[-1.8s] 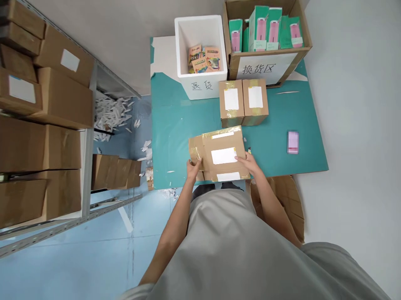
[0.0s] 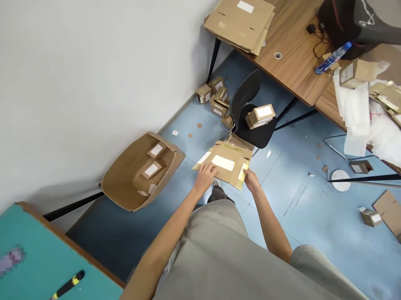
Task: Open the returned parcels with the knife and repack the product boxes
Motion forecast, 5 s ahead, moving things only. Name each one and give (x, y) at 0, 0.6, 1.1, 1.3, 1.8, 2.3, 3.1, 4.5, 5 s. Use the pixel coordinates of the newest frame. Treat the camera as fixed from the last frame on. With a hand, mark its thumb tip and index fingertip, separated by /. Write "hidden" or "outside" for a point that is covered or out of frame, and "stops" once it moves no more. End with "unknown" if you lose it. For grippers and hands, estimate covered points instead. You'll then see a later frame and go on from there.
opened empty cardboard box: (222, 163) (231, 152) (231, 152) (231, 152) hidden hidden hidden hidden hidden
left hand: (210, 174)/(218, 172) (204, 189)/(204, 189) (154, 211)/(155, 210) (116, 247)/(119, 245) outside outside outside outside outside
right hand: (241, 169)/(242, 168) (233, 164)/(234, 165) (162, 188)/(167, 183) (119, 226)/(125, 218) outside outside outside outside outside

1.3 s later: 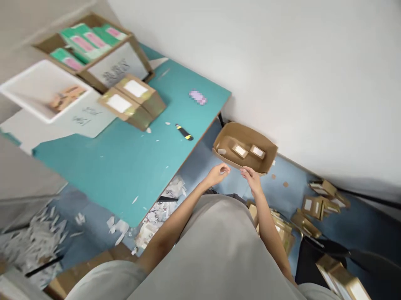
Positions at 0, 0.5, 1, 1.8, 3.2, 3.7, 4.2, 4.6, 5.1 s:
taped cardboard parcel with white labels: (124, 108) (124, 108) (124, 108) (117, 109) (147, 162) (145, 164) (146, 164) (142, 163) (146, 166)
left hand: (229, 173)/(227, 172) (165, 156)/(166, 158) (139, 138)/(143, 143) (140, 144)/(144, 149) (150, 182)/(149, 181) (135, 181)/(136, 182) (133, 188)/(135, 187) (132, 187)/(133, 184) (125, 185)/(132, 186)
right hand: (240, 170)/(241, 168) (177, 143)/(180, 140) (136, 115)/(143, 110) (120, 125)/(138, 107) (156, 162)/(163, 152) (157, 160)/(167, 157) (169, 156)/(173, 159) (163, 159)/(166, 158) (160, 148)/(164, 151)

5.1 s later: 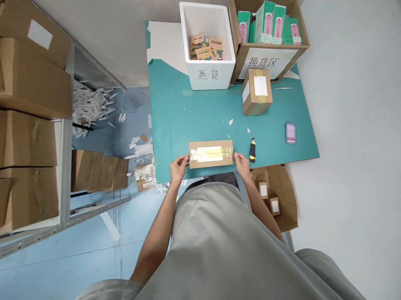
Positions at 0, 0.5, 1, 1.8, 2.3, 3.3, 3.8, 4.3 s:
left hand: (188, 156)/(189, 158) (191, 167)/(192, 162) (191, 157)/(191, 157) (190, 158)/(189, 157) (188, 154)/(188, 155) (190, 155)/(191, 156) (190, 156)/(189, 155) (186, 149)/(186, 151)
right hand: (234, 154)/(231, 154) (230, 163)/(229, 157) (228, 154)/(226, 155) (228, 156)/(228, 156) (228, 157)/(228, 158) (229, 153)/(228, 153) (230, 155)/(229, 154) (225, 148)/(225, 148)

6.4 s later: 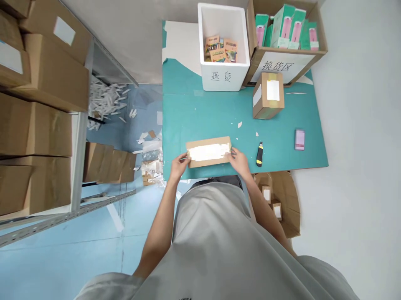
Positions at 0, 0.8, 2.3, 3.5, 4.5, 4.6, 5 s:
taped cardboard parcel with white labels: (209, 152) (221, 143) (215, 146) (220, 148) (224, 147) stops
taped cardboard parcel with white labels: (268, 95) (268, 95) (264, 95) (253, 92) stops
black and yellow utility knife: (259, 154) (259, 154) (259, 154) (258, 152) (220, 149) (219, 150) (216, 148)
left hand: (190, 157)/(188, 154) (202, 159)/(202, 156) (263, 118)/(252, 108) (210, 142)/(196, 136) (214, 155)/(211, 143) stops
right hand: (225, 153)/(227, 146) (237, 155)/(237, 154) (264, 110)/(266, 104) (255, 153)/(255, 150) (219, 151)/(221, 149) (218, 151)/(221, 149) (216, 148)/(219, 147)

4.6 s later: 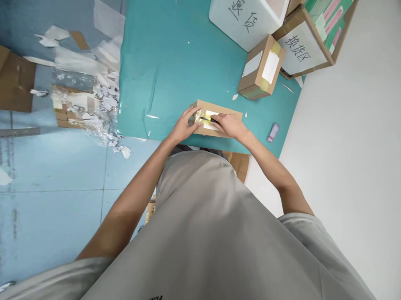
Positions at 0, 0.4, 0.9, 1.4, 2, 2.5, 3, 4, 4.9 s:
taped cardboard parcel with white labels: (217, 119) (217, 117) (217, 119) (216, 119) (213, 122) (236, 125) (241, 124) (241, 127) (240, 131)
black and yellow utility knife: (212, 121) (209, 118) (229, 122) (252, 128) (245, 132) (258, 126) (238, 135) (234, 141) (261, 135)
left hand: (202, 124)/(200, 107) (202, 122)/(199, 105) (202, 120)/(197, 105) (201, 117)/(191, 103) (187, 115)/(176, 101) (217, 118)/(215, 114) (230, 117)/(227, 113) (229, 118)/(227, 114) (232, 137)/(223, 125)
right hand: (211, 122)/(212, 120) (208, 117)/(209, 117) (226, 123)/(228, 125) (248, 130)/(246, 131) (235, 125)/(237, 132) (251, 126)/(252, 130) (237, 138)/(234, 130) (235, 148)/(231, 137) (254, 137)/(254, 135)

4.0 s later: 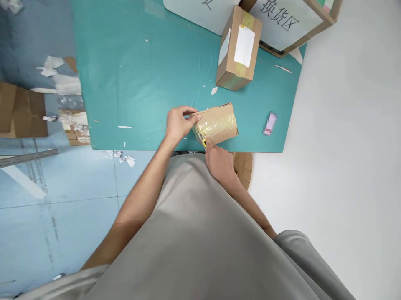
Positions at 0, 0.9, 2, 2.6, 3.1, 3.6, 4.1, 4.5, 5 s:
black and yellow utility knife: (206, 143) (242, 131) (239, 131) (238, 130) (212, 150) (209, 150) (207, 150) (230, 142) (236, 133)
left hand: (199, 118)/(198, 113) (204, 139)/(193, 126) (206, 149)/(193, 139) (205, 148)/(190, 143) (209, 149)/(196, 136) (210, 150)/(198, 135) (211, 152)/(199, 138) (210, 152)/(196, 128) (201, 138)/(194, 110)
right hand: (208, 151)/(205, 139) (234, 134)/(237, 132) (231, 132)/(233, 134) (231, 130)/(233, 133) (215, 155)/(210, 144) (212, 155)/(209, 145) (212, 156)/(209, 147) (230, 144)/(228, 135) (236, 135)/(234, 129)

